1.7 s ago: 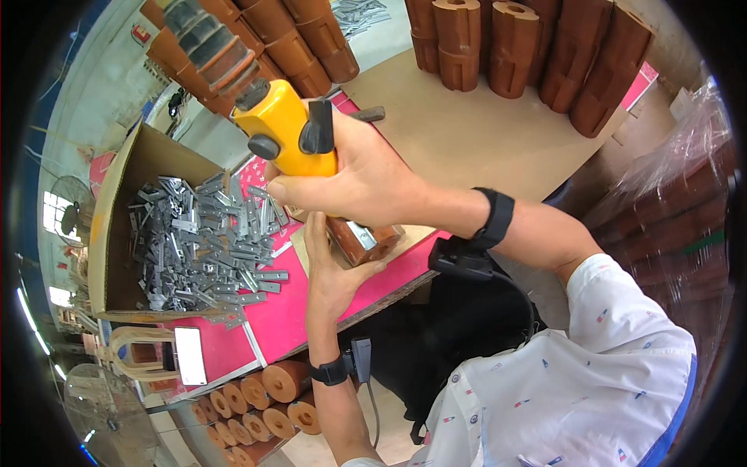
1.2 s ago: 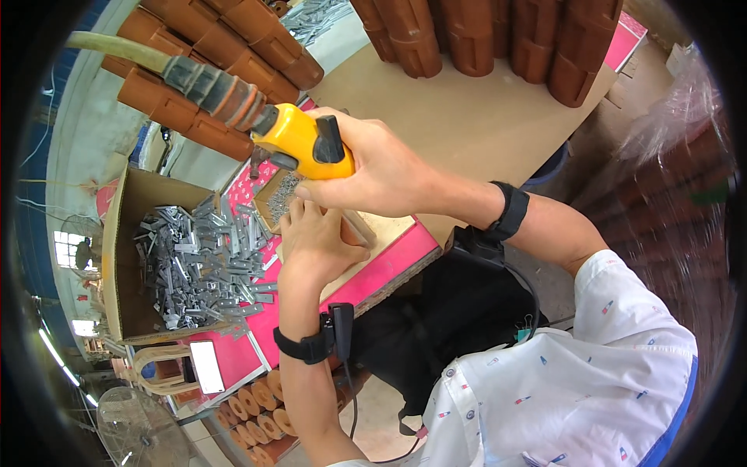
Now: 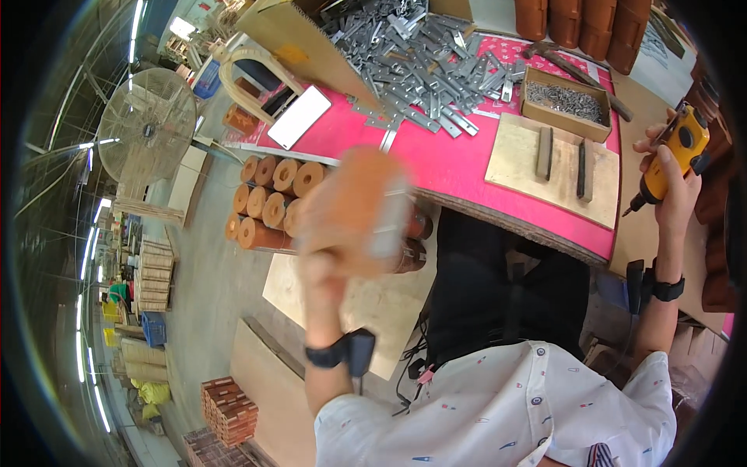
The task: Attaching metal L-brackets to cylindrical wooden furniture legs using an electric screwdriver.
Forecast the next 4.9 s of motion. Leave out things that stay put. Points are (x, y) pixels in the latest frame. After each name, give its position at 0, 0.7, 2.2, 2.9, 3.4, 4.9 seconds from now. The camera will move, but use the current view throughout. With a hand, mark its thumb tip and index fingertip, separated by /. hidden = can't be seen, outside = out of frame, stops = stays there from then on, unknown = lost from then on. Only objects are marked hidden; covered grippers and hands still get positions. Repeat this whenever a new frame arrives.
yellow electric screwdriver: (673, 155) (681, 162) (720, 205) (719, 189) (652, 133) (655, 124)
cylindrical wooden leg: (356, 212) (328, 254) hidden hidden hidden hidden
cylindrical wooden leg: (712, 138) (712, 138) (712, 138) (667, 126) (576, 157) (599, 156)
left hand: (334, 252)/(322, 194) (313, 257)/(326, 254) (694, 135)/(685, 83) (659, 107)/(646, 78) (558, 137)/(548, 128) (530, 95)/(525, 60)
right hand: (660, 146)/(661, 113) (670, 145)/(673, 116) (709, 216)/(728, 184) (702, 200)/(723, 166) (629, 143)/(644, 112) (635, 136)/(646, 108)

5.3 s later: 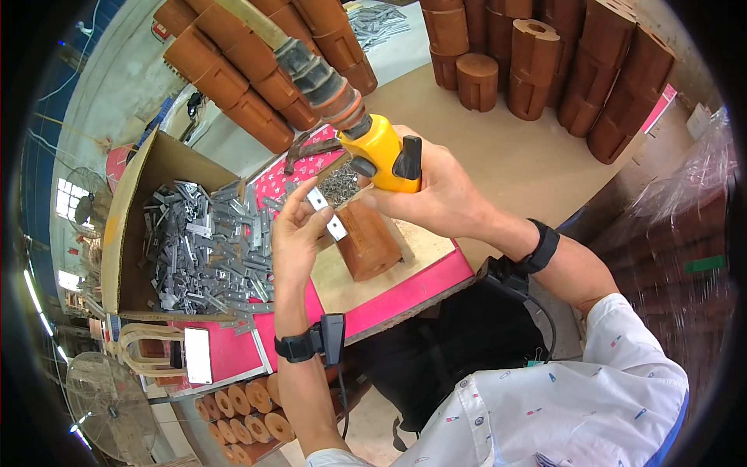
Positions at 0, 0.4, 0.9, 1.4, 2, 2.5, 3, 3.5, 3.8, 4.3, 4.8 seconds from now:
yellow electric screwdriver: (384, 155) (381, 161) (378, 161) (365, 173) (341, 200) (350, 186) (364, 190) (389, 145) (369, 142) (291, 124) (282, 137)
cylindrical wooden leg: (366, 241) (366, 241) (366, 241) (366, 241) (366, 241) (356, 262) (365, 251) stops
metal bracket: (326, 214) (332, 205) (335, 206) (340, 215) (345, 236) (351, 256) (356, 242) stops
left hand: (329, 212)/(315, 178) (336, 199)/(324, 171) (339, 200)/(330, 179) (345, 210)/(336, 190) (344, 213)/(339, 188) (365, 226)/(351, 187) (319, 207)/(316, 193) (344, 198)/(340, 198) (321, 190)/(321, 187) (351, 249)/(338, 225) (359, 251)/(344, 228)
right hand: (366, 200)/(362, 151) (364, 203)/(361, 158) (361, 204)/(358, 161) (350, 221)/(345, 176) (326, 245)/(317, 200) (327, 228)/(322, 181) (341, 235)/(332, 187) (364, 191)/(362, 145) (351, 189)/(345, 148) (270, 179)/(282, 140) (261, 197)/(277, 158)

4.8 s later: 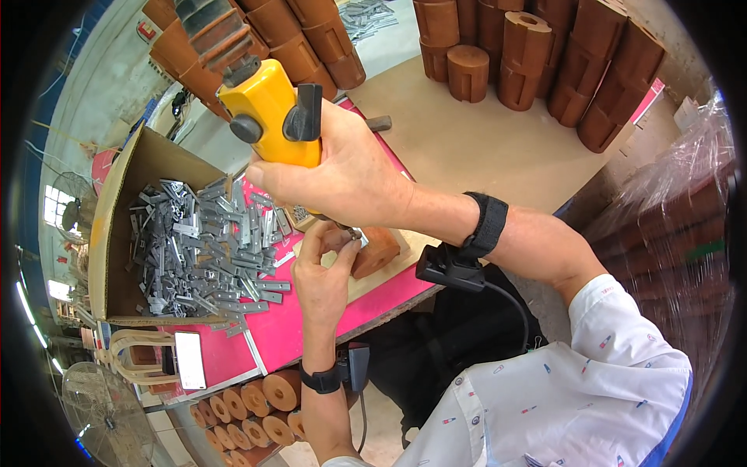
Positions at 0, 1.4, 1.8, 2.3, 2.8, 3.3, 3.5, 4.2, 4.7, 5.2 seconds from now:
yellow electric screwdriver: (278, 120) (266, 143) (266, 150) (277, 148) (278, 157) (286, 130) (310, 107) (319, 107) (319, 122) (296, 124)
small screw: hidden hidden hidden hidden hidden hidden hidden hidden (320, 226) (351, 226)
left hand: (354, 243)/(338, 220) (347, 235)/(339, 222) (371, 261)/(334, 219) (383, 266)/(337, 218) (380, 266)/(335, 219) (374, 265)/(324, 208) (315, 215)/(300, 189) (305, 191)/(301, 195) (316, 225)/(313, 223) (352, 234)/(344, 219)
right hand: (256, 183)/(271, 144) (256, 194)/(268, 148) (258, 199)/(263, 138) (265, 205)/(268, 140) (272, 214)/(269, 148) (270, 186)/(269, 138) (286, 165)/(294, 121) (294, 165)/(299, 123) (288, 156)/(287, 139) (260, 153)/(259, 128)

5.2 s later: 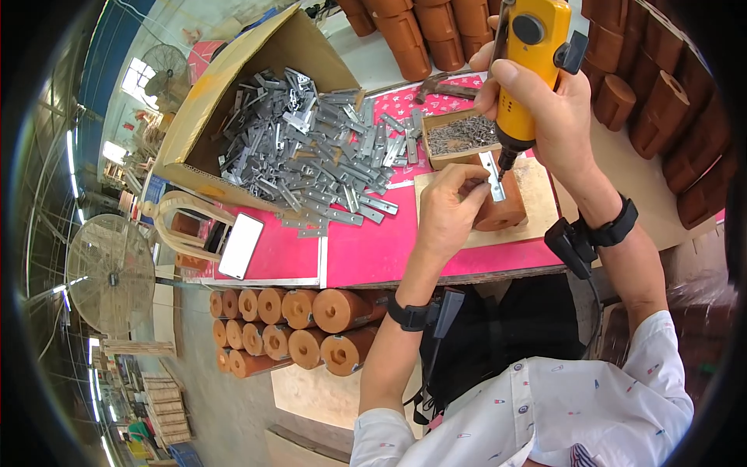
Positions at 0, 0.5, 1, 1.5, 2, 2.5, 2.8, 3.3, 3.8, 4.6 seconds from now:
yellow electric screwdriver: (531, 64) (526, 68) (505, 56) (484, 39) (455, 45) (449, 50) (449, 50) (443, 57) (446, 57) (496, 50)
left hand: (487, 188)/(484, 171) (493, 190)/(488, 172) (482, 191)/(477, 174) (479, 179)/(475, 160) (474, 164)/(470, 149) (474, 166)/(468, 153) (476, 165)/(468, 155) (488, 209)/(460, 156) (500, 224)/(465, 154) (487, 214)/(453, 149)
right hand: (495, 67)/(486, 49) (492, 67)/(484, 55) (465, 76)/(471, 53) (457, 74)/(466, 47) (439, 77)/(452, 44) (430, 83)/(447, 40) (427, 83)/(447, 36) (423, 91)/(442, 41) (430, 96)/(447, 49) (488, 87)/(483, 50)

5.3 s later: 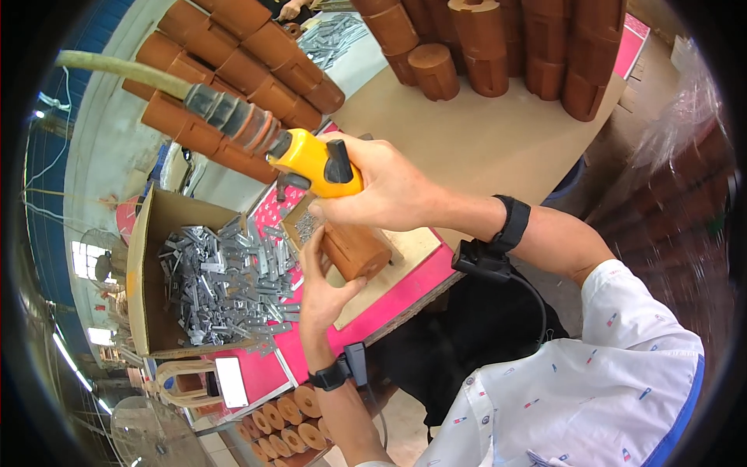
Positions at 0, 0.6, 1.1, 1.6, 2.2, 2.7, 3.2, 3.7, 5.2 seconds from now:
yellow electric screwdriver: (317, 165) (313, 174) (321, 166) (313, 166) (308, 168) (305, 172) (291, 168) (298, 170) (321, 164)
metal bracket: hidden hidden (275, 234) (286, 243) (330, 226) (343, 241) (343, 249) stops
left hand: (367, 280)/(321, 225) (353, 280)/(314, 231) (290, 244)/(286, 244) (295, 246)/(266, 223) (336, 224)/(322, 202) (346, 236)/(340, 217) (370, 283)/(328, 222) (378, 283)/(330, 224) (329, 218)/(329, 220)
right hand: (315, 216)/(303, 165) (305, 215)/(302, 182) (312, 212)/(305, 173) (307, 210)/(298, 170) (303, 216)/(292, 174) (300, 218)/(289, 176) (289, 215)/(285, 177) (290, 216)/(286, 185) (306, 189)/(300, 171)

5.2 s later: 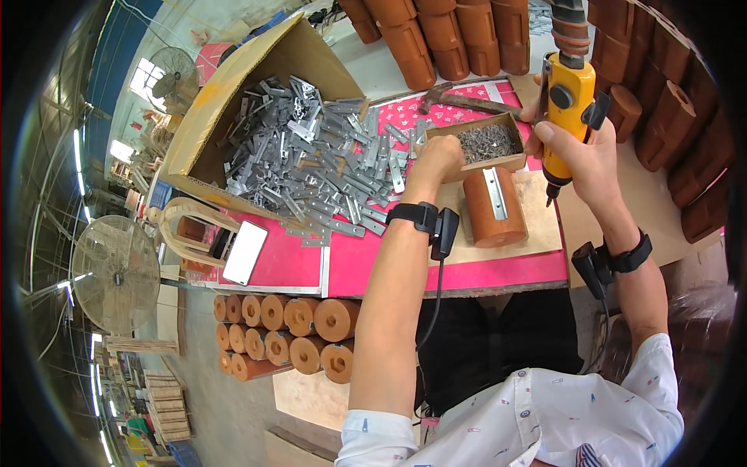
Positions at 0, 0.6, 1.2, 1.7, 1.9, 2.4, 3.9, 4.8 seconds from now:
yellow electric screwdriver: (566, 117) (570, 113) (530, 67) (486, 52) (486, 51) (479, 54) (464, 66) (458, 75)
small screw: hidden hidden (464, 176) (485, 189) (485, 188) (485, 187) hidden hidden
left hand: (458, 159)/(455, 160) (447, 156)/(446, 153) (460, 180)/(461, 168) (484, 196)/(474, 166) (485, 196)/(475, 168) (485, 194)/(478, 166) (483, 182)/(473, 166) (495, 249)/(462, 172)
right hand: (540, 124)/(535, 105) (539, 125)/(537, 105) (503, 96)/(504, 70) (458, 91)/(472, 70) (458, 90)/(475, 70) (451, 92)/(464, 64) (444, 101)/(459, 58) (440, 113)/(457, 68)

